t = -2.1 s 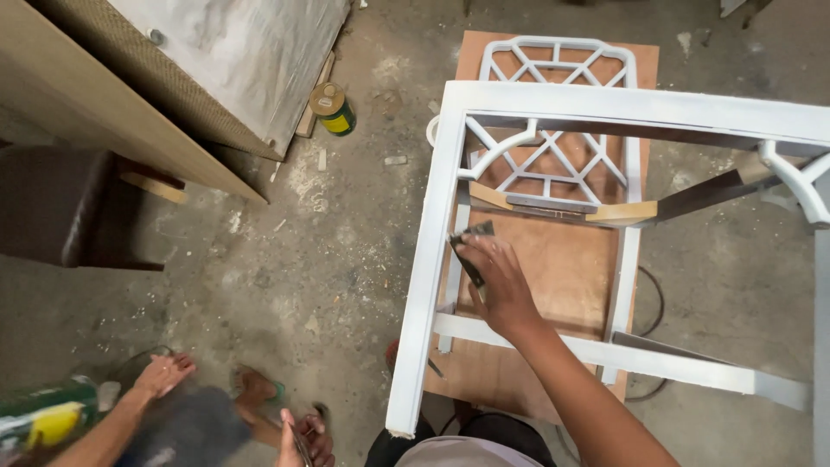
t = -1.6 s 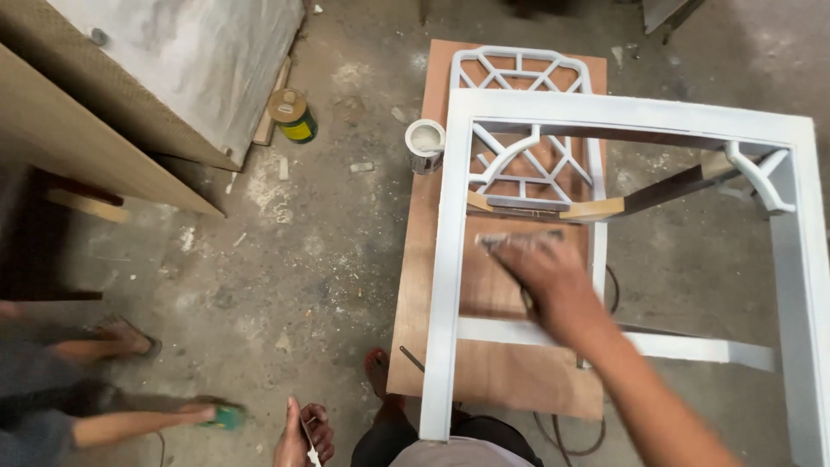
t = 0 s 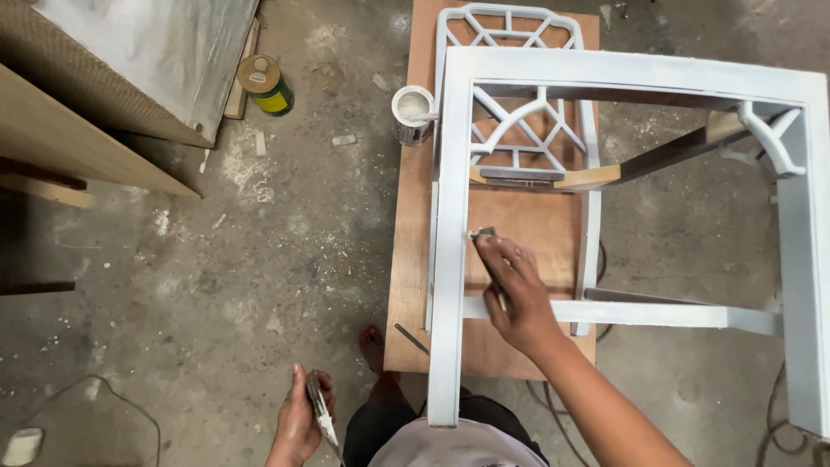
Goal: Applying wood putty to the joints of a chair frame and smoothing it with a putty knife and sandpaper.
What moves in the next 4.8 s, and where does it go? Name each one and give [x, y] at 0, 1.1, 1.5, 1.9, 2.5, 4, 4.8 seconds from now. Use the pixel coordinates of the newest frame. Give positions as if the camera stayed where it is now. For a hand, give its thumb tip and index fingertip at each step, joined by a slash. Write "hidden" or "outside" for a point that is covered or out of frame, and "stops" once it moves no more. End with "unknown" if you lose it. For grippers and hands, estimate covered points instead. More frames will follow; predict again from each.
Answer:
wide putty scraper heavily coated with white putty: [322, 413] [331, 402] [324, 400] [326, 402] [347, 424] [365, 431] [356, 413]
dark putty scraper with pale wooden grip: [490, 258] [515, 232] [523, 286] [501, 291] [492, 294] [529, 289] [538, 373]
left hand: [293, 361]/[328, 385] [305, 353]/[336, 370] [295, 350]/[330, 369] [295, 354]/[327, 366] [313, 375]/[337, 378] [333, 387]/[357, 381] [327, 397]/[344, 392]
right hand: [497, 282]/[482, 247] [534, 271]/[477, 232] [534, 348]/[468, 300] [512, 329]/[488, 302] [482, 330]/[473, 320] [539, 328]/[482, 294] [548, 420]/[501, 379]

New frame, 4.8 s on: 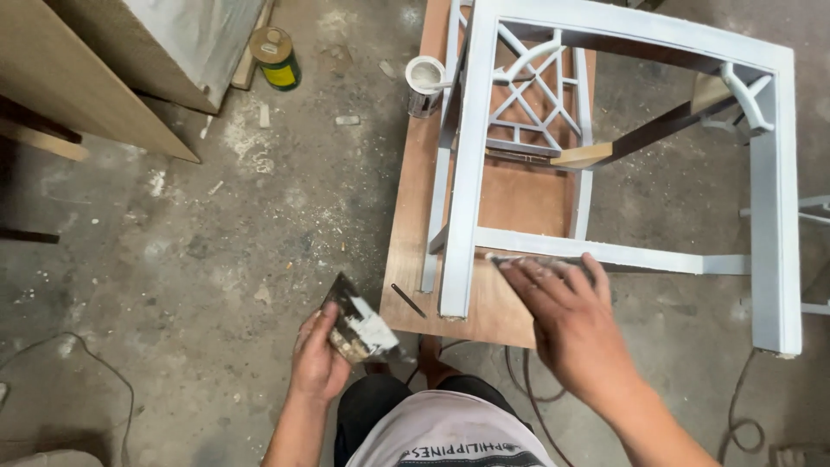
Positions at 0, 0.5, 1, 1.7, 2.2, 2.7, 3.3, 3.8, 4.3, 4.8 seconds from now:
wide putty scraper heavily coated with white putty: [359, 326] [405, 300] [350, 285] [326, 308] [327, 314] [334, 313] [331, 321] [332, 318] [337, 318] [341, 320]
dark putty scraper with pale wooden grip: [538, 263] [514, 294] [514, 279] [495, 276] [485, 280] [528, 237] [521, 307] [486, 318] [493, 312] [519, 294]
left hand: [333, 308]/[349, 307] [384, 290]/[399, 301] [324, 286]/[335, 293] [295, 302]/[305, 290] [301, 307]/[310, 294] [302, 306]/[315, 294] [290, 308]/[309, 306] [291, 305]/[312, 303] [303, 302]/[322, 295] [309, 305]/[327, 303]
right hand: [544, 310]/[506, 266] [525, 340]/[472, 318] [532, 301]/[509, 259] [500, 299]/[486, 261] [485, 312]/[477, 280] [534, 272]/[491, 241] [514, 353]/[470, 313] [492, 347]/[478, 321] [494, 346]/[481, 326] [526, 340]/[482, 295]

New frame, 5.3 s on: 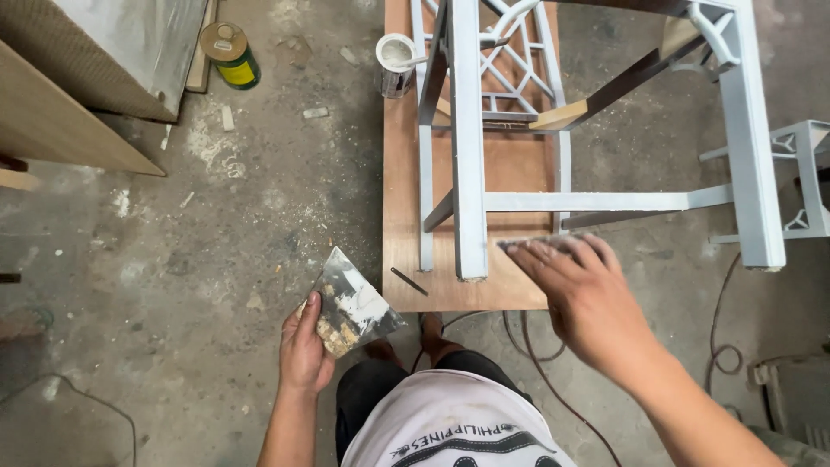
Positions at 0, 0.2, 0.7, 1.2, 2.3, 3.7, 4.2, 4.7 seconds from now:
wide putty scraper heavily coated with white putty: [349, 306] [351, 303] [362, 297] [431, 315] [437, 310] [407, 308] [491, 312] [512, 310]
dark putty scraper with pale wooden grip: [542, 243] [524, 224] [528, 230] [544, 207] [550, 229] [648, 283] [576, 371] [593, 378]
left hand: [314, 294]/[332, 287] [319, 291]/[336, 287] [329, 284]/[347, 278] [404, 291]/[426, 294] [406, 282]/[432, 275] [371, 289]/[399, 274] [469, 296]/[490, 282] [504, 324]/[523, 292]
right hand: [555, 287]/[512, 246] [544, 258]/[497, 227] [547, 271]/[490, 232] [562, 228]/[543, 172] [559, 263]/[540, 236] [647, 305]/[651, 283] [605, 385]/[570, 341] [574, 383]/[570, 330]

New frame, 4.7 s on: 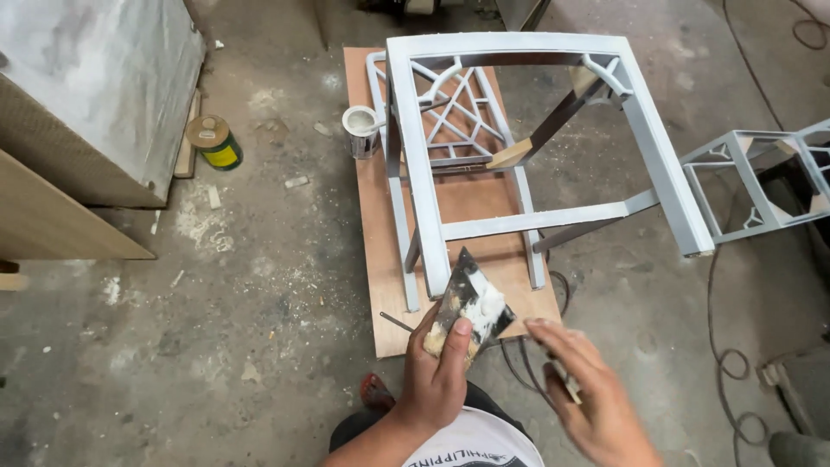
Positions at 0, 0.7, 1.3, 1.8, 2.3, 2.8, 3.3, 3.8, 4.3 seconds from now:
wide putty scraper heavily coated with white putty: [469, 309] [392, 281] [213, 211] [259, 221] [300, 231] [337, 184] [354, 176] [353, 173] [355, 181]
dark putty scraper with pale wooden grip: [558, 366] [550, 315] [606, 319] [541, 388] [440, 453] [421, 267] [413, 276] [421, 269] [412, 278]
left hand: [462, 319]/[478, 294] [362, 284]/[361, 269] [214, 172]/[238, 195] [198, 200]/[189, 215] [360, 209]/[376, 206] [403, 170]/[413, 197] [417, 170]/[386, 179] [427, 169]/[391, 176] [421, 176]/[387, 179]
right hand: [544, 375]/[529, 325] [565, 302]/[562, 288] [616, 335]/[631, 319] [536, 400]/[564, 399] [422, 465]/[464, 447] [402, 289]/[432, 256] [389, 303]/[422, 266] [403, 287]/[430, 257] [391, 300]/[420, 269]

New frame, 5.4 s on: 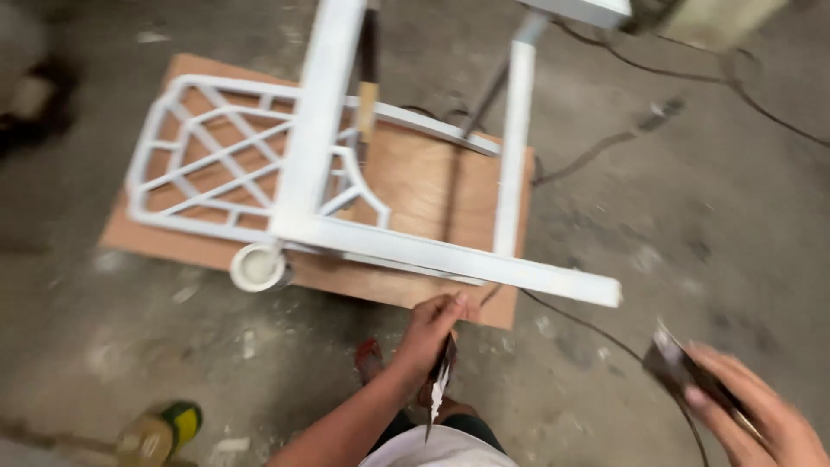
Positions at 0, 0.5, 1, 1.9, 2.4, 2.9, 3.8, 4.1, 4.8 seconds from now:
wide putty scraper heavily coated with white putty: [441, 379] [374, 390] [338, 378] [228, 302] [229, 295] [244, 292] [353, 328] [451, 367] outside
dark putty scraper with pale wooden grip: [687, 374] [500, 353] [376, 360] [230, 301] [261, 289] [298, 293] [333, 316] [424, 347] outside
left hand: [461, 295]/[470, 312] [342, 376]/[357, 372] [320, 372]/[330, 365] [242, 312]/[237, 302] [232, 312]/[226, 300] [250, 299]/[248, 292] [346, 362]/[347, 328] [438, 397]/[446, 367] outside
right hand: [685, 390]/[674, 357] [507, 358]/[528, 355] [388, 368]/[350, 362] [236, 311]/[231, 301] [248, 279]/[262, 266] [291, 285]/[297, 294] [356, 288]/[323, 298] [448, 335]/[410, 335] outside

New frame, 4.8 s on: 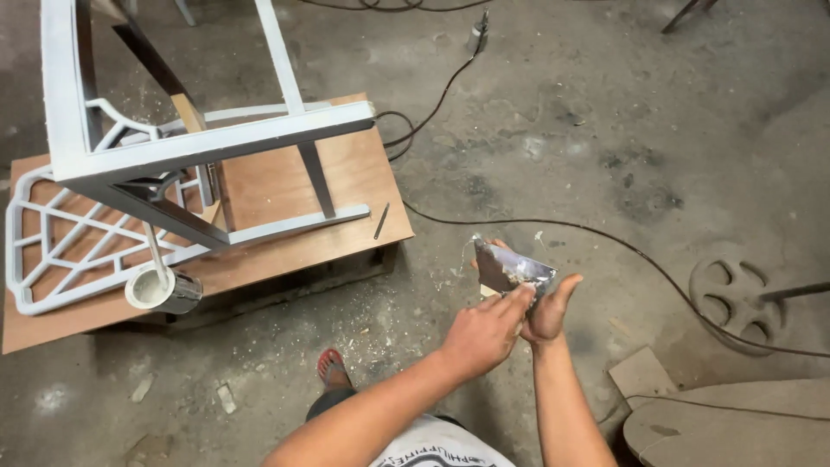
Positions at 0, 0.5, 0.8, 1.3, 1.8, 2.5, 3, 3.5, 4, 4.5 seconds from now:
wide putty scraper heavily coated with white putty: [521, 298] [524, 269] [510, 297] [512, 292] [492, 304] [502, 322] [479, 326] [467, 325] [429, 337] [382, 328]
dark putty scraper with pale wooden grip: [508, 269] [499, 247] [520, 266] [525, 288] [509, 321] [481, 305] [474, 353] [469, 355] [473, 379] [471, 341]
left hand: [517, 327]/[532, 293] [512, 282]/[516, 249] [506, 318]/[523, 288] [488, 293]/[500, 262] [465, 290]/[475, 266] [485, 339]/[499, 309] [458, 324]/[465, 299] [446, 319]/[449, 298] [422, 328]/[422, 325] [378, 313]/[388, 320]
right hand: [582, 273]/[501, 243] [551, 272]/[521, 248] [579, 275]/[501, 237] [532, 290]/[491, 261] [497, 336]/[488, 257] [493, 299]/[477, 291] [509, 301]/[462, 308] [485, 337]/[457, 319] [475, 333]/[452, 363] [483, 342]/[496, 336]

